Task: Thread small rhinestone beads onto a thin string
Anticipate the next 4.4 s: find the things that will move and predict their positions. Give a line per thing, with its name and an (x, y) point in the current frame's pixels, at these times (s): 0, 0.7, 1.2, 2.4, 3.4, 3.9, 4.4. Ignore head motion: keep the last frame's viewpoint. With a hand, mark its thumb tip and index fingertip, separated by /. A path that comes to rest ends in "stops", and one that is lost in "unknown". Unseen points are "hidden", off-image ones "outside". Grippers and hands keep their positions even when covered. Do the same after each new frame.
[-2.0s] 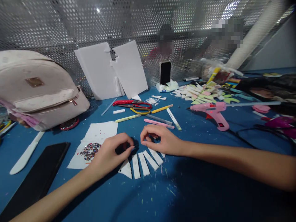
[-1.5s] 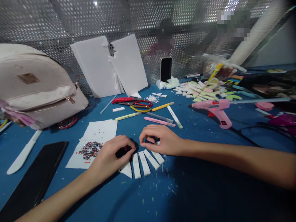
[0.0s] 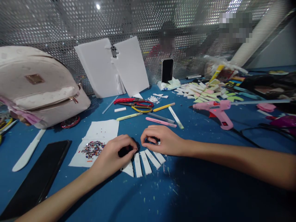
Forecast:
thin string: (142, 145) (141, 145) (141, 145) (140, 147) (141, 147) (145, 131) (148, 132)
left hand: (134, 149)/(137, 152) (135, 150)/(138, 153) (135, 149)/(138, 152) (136, 148)/(140, 152) (138, 146)/(137, 153) (136, 148)/(138, 159) (136, 145)/(137, 156)
right hand: (144, 144)/(144, 144) (144, 145)/(144, 145) (144, 145)/(144, 145) (143, 146)/(144, 147) (144, 146)/(143, 148) (146, 131)/(147, 132) (148, 131)/(151, 133)

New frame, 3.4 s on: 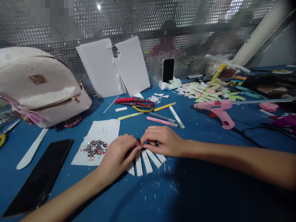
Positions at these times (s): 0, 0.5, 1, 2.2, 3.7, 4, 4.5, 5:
white paper napkin with rhinestones: (98, 141) (98, 141) (98, 141) (98, 141) (99, 147) (108, 140) (107, 132) (107, 132)
thin string: (142, 146) (146, 131) (149, 132) (142, 149) (143, 148) (143, 147) (145, 128) (131, 119)
left hand: (139, 145)/(138, 152) (137, 147)/(139, 158) (137, 144)/(138, 155) (135, 149)/(137, 151) (118, 133)/(117, 137) (120, 125)/(120, 126) (109, 139)/(115, 134) (110, 149)/(118, 139)
right hand: (145, 145)/(144, 147) (147, 130)/(148, 131) (149, 130)/(152, 132) (145, 148)/(144, 148) (145, 148)/(144, 149) (145, 149)/(144, 149) (145, 127)/(148, 129) (132, 118)/(135, 120)

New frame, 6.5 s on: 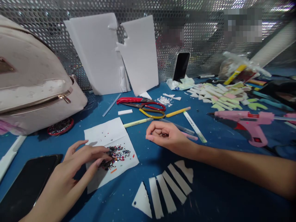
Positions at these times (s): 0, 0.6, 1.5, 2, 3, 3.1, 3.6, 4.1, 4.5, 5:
left hand: (100, 162)/(108, 156) (88, 148)/(93, 142) (101, 157)/(103, 147) (100, 156)/(107, 147) (99, 156)/(108, 148) (99, 155)/(108, 148) (102, 156)/(109, 148) (101, 156)/(108, 147) (98, 153)/(102, 142) (101, 156)/(105, 147)

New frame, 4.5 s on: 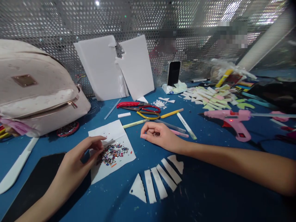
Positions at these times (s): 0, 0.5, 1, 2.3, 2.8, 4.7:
thin string: (141, 136) (141, 136) (141, 136) (141, 137) (140, 150) (139, 150)
left hand: (101, 150)/(103, 140) (103, 153)/(107, 145) (103, 153)/(111, 142) (108, 151)/(108, 144) (131, 156)/(130, 145) (148, 188)/(157, 191)
right hand: (141, 136)/(144, 137) (141, 137)/(143, 138) (141, 137)/(144, 138) (141, 137)/(143, 138) (144, 152)/(144, 152) (143, 151)/(143, 151)

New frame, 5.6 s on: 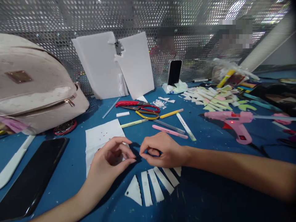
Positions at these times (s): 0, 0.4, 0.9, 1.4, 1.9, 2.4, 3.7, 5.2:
left hand: (135, 156)/(131, 143) (131, 153)/(129, 138) (131, 152)/(128, 138) (131, 152)/(128, 139) (131, 155)/(130, 152) (130, 154)/(133, 156) (130, 154)/(131, 154) (136, 157)/(133, 160)

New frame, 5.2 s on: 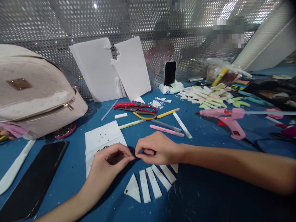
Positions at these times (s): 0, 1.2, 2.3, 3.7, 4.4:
thin string: (136, 156) (143, 131) (136, 140) (136, 140) (135, 152)
left hand: (133, 156)/(131, 159) (138, 167)/(139, 174) (111, 135)/(114, 133) (122, 145)/(119, 149) (130, 155)/(128, 154)
right hand: (140, 157)/(139, 156) (145, 125)/(142, 121) (136, 140)/(137, 141) (136, 139)/(138, 141) (138, 151)/(139, 152)

